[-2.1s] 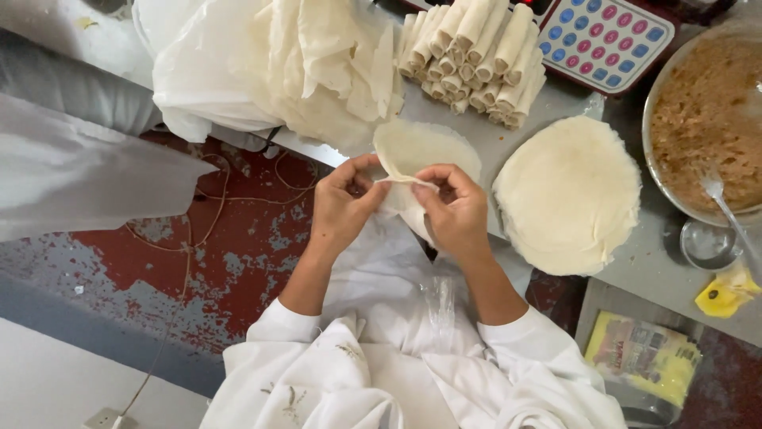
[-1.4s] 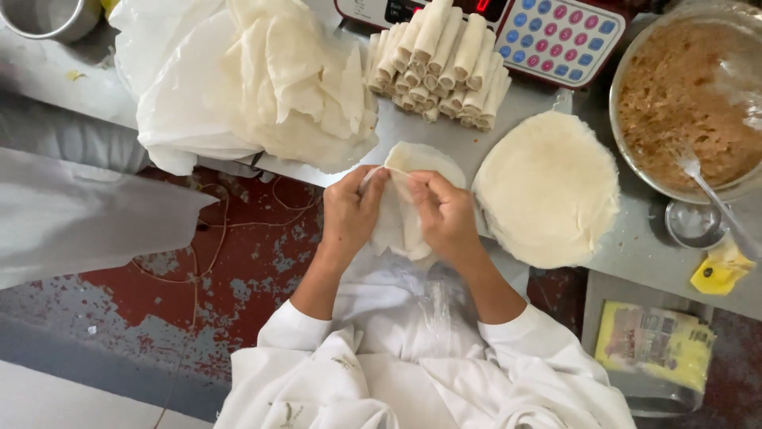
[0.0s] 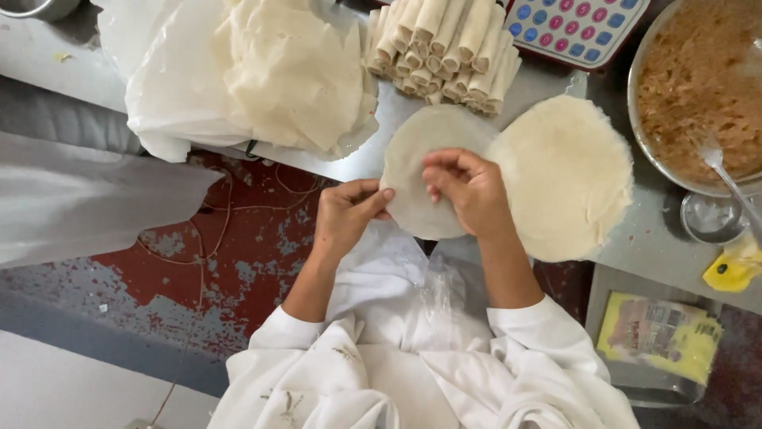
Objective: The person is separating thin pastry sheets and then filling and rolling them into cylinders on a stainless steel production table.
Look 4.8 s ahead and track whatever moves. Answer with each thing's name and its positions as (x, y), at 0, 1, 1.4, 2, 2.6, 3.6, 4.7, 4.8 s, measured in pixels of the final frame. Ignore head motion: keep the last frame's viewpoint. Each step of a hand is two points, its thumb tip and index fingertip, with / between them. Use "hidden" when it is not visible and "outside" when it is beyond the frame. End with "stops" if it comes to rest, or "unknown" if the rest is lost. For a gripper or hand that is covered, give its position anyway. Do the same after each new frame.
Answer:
thin pastry sheet: (433, 169) (422, 156) (426, 161) (410, 188) (424, 186) (443, 191) (289, 61) (289, 61)
thin pastry sheet: hidden hidden hidden hidden (406, 190) (362, 175) hidden hidden
left hand: (393, 191)/(388, 182) (406, 185)/(407, 182) (396, 167)/(392, 153) (379, 167)/(387, 165) (430, 164)/(423, 169) (309, 148)/(325, 153) (434, 201)/(429, 177) (423, 195)/(421, 182)
right hand: (428, 173)/(430, 158) (404, 196)/(417, 177) (419, 175)/(419, 174) (450, 162)/(445, 160) (450, 166)/(446, 164) (464, 177)/(474, 179) (451, 200)/(449, 199) (441, 206)/(437, 201)

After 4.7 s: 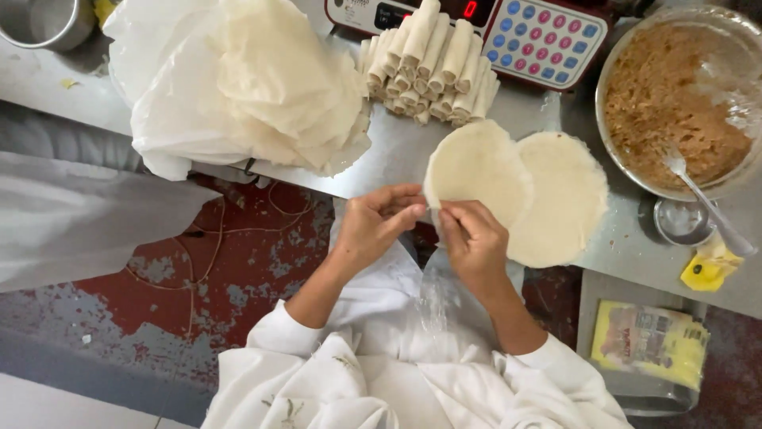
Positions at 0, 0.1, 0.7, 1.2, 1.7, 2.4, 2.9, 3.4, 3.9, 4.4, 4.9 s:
thin bunch of round pastry sheets: (479, 176) (472, 179) (484, 175) (476, 187) (492, 191) (475, 177) (487, 139) stops
thin pastry sheet: hidden hidden hidden (461, 201) (496, 208) (739, 309) (497, 176) (511, 173) (513, 172) (500, 189) (504, 200)
left hand: (425, 209)/(420, 188) (414, 205)/(413, 193) (452, 231)/(447, 225) (433, 201)/(433, 191) (489, 220)/(466, 163) (419, 146)/(412, 123) (438, 194)/(438, 189) (438, 194)/(435, 180) (457, 209)/(459, 203) (433, 180)/(437, 177) (458, 178)/(456, 163)
right hand: (441, 208)/(439, 208) (432, 214)/(428, 210) (456, 201)/(451, 205) (482, 200)/(479, 196) (494, 199)/(486, 196) (633, 207)/(614, 183) (517, 179)/(501, 170) (449, 213)/(458, 196) (476, 198)/(473, 199) (506, 196)/(502, 188) (484, 191)/(479, 185)

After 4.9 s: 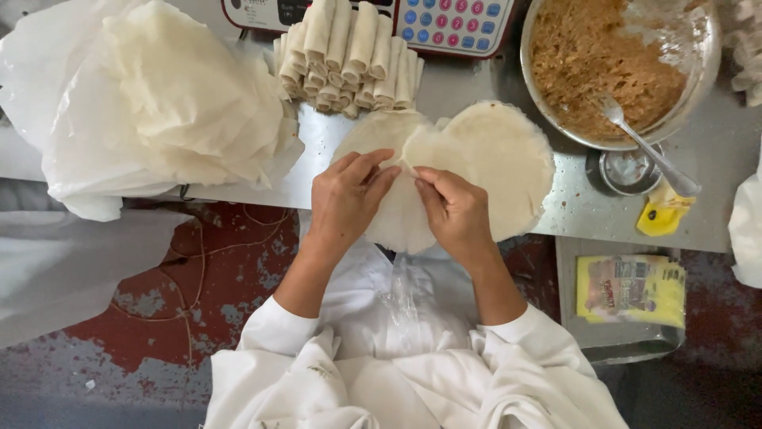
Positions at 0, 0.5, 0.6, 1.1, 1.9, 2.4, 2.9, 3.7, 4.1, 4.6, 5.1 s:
thin bunch of round pastry sheets: (375, 133) (375, 133) (375, 133) (375, 133) (377, 190) (392, 183) (395, 188) (493, 199) (430, 196) (403, 174) (404, 200)
thin pastry sheet: (411, 191) (410, 202) (441, 197) (411, 161) (155, 117) (155, 117) (155, 117) (155, 117) hidden hidden hidden
thin pastry sheet: hidden (398, 207) (390, 196) (409, 181) hidden hidden hidden hidden hidden hidden hidden
thin pastry sheet: hidden hidden hidden hidden hidden hidden (383, 222) (327, 167) (181, 98) stops
left hand: (392, 168)/(388, 153) (389, 162)/(403, 164) (361, 153)/(375, 162) (440, 208)/(408, 138) (341, 218)/(344, 211) (378, 226)/(369, 220) (363, 211)/(372, 200) (264, 126)/(262, 133) (335, 179)/(341, 167) (391, 222)/(371, 194) (369, 208)/(364, 200)
right hand: (419, 178)/(412, 172) (437, 175)/(421, 181) (466, 163)/(456, 164) (490, 187)/(455, 154) (394, 240)/(382, 239) (392, 211)/(396, 210) (393, 205)/(400, 178) (570, 171)/(567, 159) (446, 200)/(458, 156) (385, 213)/(388, 190) (409, 190)/(405, 180)

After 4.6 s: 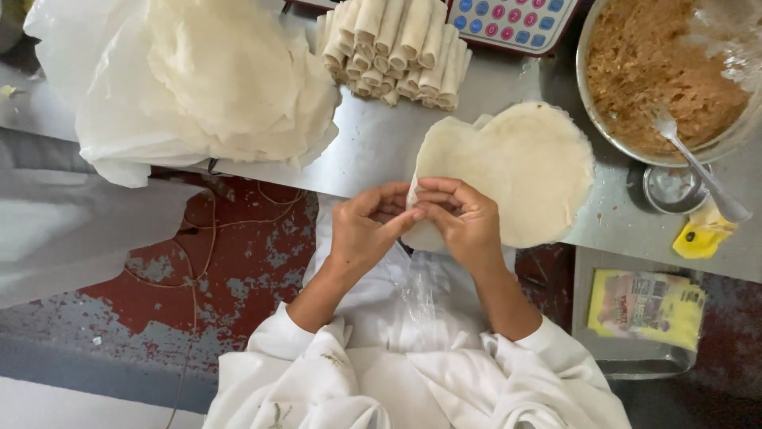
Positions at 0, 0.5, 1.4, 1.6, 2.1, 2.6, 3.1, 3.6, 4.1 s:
thin bunch of round pastry sheets: (450, 167) (446, 193) (461, 198) (537, 193) (460, 175) (452, 165) (445, 169) (438, 191) (437, 198)
thin pastry sheet: hidden (417, 203) (420, 209) (398, 165) (228, 68) stops
left hand: (422, 214)/(405, 184) (400, 197)/(395, 189) (396, 161)/(400, 155) (341, 116)/(335, 116) (381, 179)/(381, 149) (421, 199)/(413, 186) (407, 201)/(403, 191) (412, 200)/(408, 189) (414, 191)/(412, 170)
right hand: (416, 205)/(423, 182) (445, 183)/(442, 173) (498, 174)/(484, 180) (612, 180)/(603, 168) (461, 199)/(472, 164) (425, 203)/(424, 198) (430, 201)/(424, 200) (437, 194)/(444, 190) (452, 188)/(444, 183)

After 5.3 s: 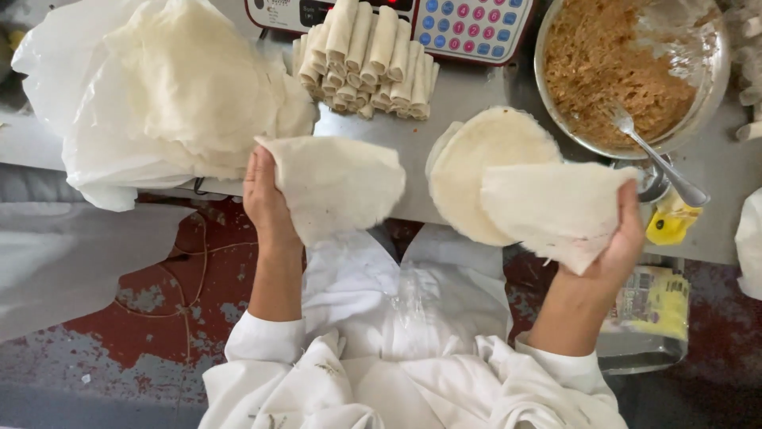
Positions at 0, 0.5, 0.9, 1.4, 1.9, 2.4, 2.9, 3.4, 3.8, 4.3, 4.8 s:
stack of round pastry sheets: (488, 155) (488, 155) (488, 155) (502, 136) (554, 80) (546, 166) (652, 164) (532, 129) stops
thin bunch of round pastry sheets: (557, 212) (327, 142) (230, 96) stops
thin pastry sheet: (333, 185) (314, 142) hidden hidden hidden hidden hidden hidden hidden hidden hidden
thin pastry sheet: hidden hidden hidden hidden (464, 181) (461, 177) (415, 181) (470, 198) (439, 185) (425, 198) (426, 196)
left hand: (265, 150)/(262, 144) (286, 127)/(254, 63) (384, 207)/(379, 173) (412, 187)/(423, 180) (469, 173)/(473, 160) (483, 154)/(484, 169) (401, 162)/(402, 169) (420, 185)/(417, 176) (433, 202)/(429, 192) (405, 183)/(406, 163) (426, 176)/(416, 157)
right hand: (633, 180)/(612, 174) (451, 231)/(467, 202) (453, 215)/(456, 203) (487, 212)/(481, 194) (452, 234)/(496, 168) (516, 214)/(505, 214) (523, 210)/(549, 180) (525, 168)/(554, 145) (446, 176)/(448, 170) (454, 187)/(446, 175) (450, 186)/(442, 186)

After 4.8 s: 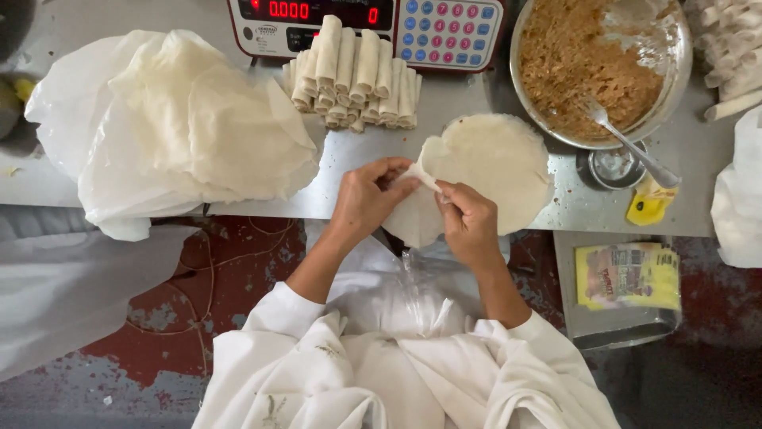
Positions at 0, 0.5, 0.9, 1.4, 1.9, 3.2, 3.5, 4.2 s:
stack of round pastry sheets: (495, 170) (495, 170) (495, 170) (495, 170) (466, 170) (453, 188) (439, 192) (411, 187)
thin pastry sheet: (419, 200) (422, 205) (468, 205) (426, 192) (230, 128) stops
thin pastry sheet: hidden (412, 210) (387, 199) (410, 204) hidden hidden hidden hidden
left hand: (417, 184)/(407, 166) (419, 174)/(424, 170) (351, 143)/(363, 154) (434, 197)/(425, 164) (304, 159)/(317, 144) (400, 194)/(403, 193) (412, 190)/(402, 178) (377, 179)/(363, 142)
right hand: (440, 191)/(433, 192) (440, 176)/(433, 176) (517, 167)/(515, 172) (454, 196)/(457, 166) (436, 203)/(435, 197) (449, 201)/(456, 211) (454, 209)/(470, 215) unknown

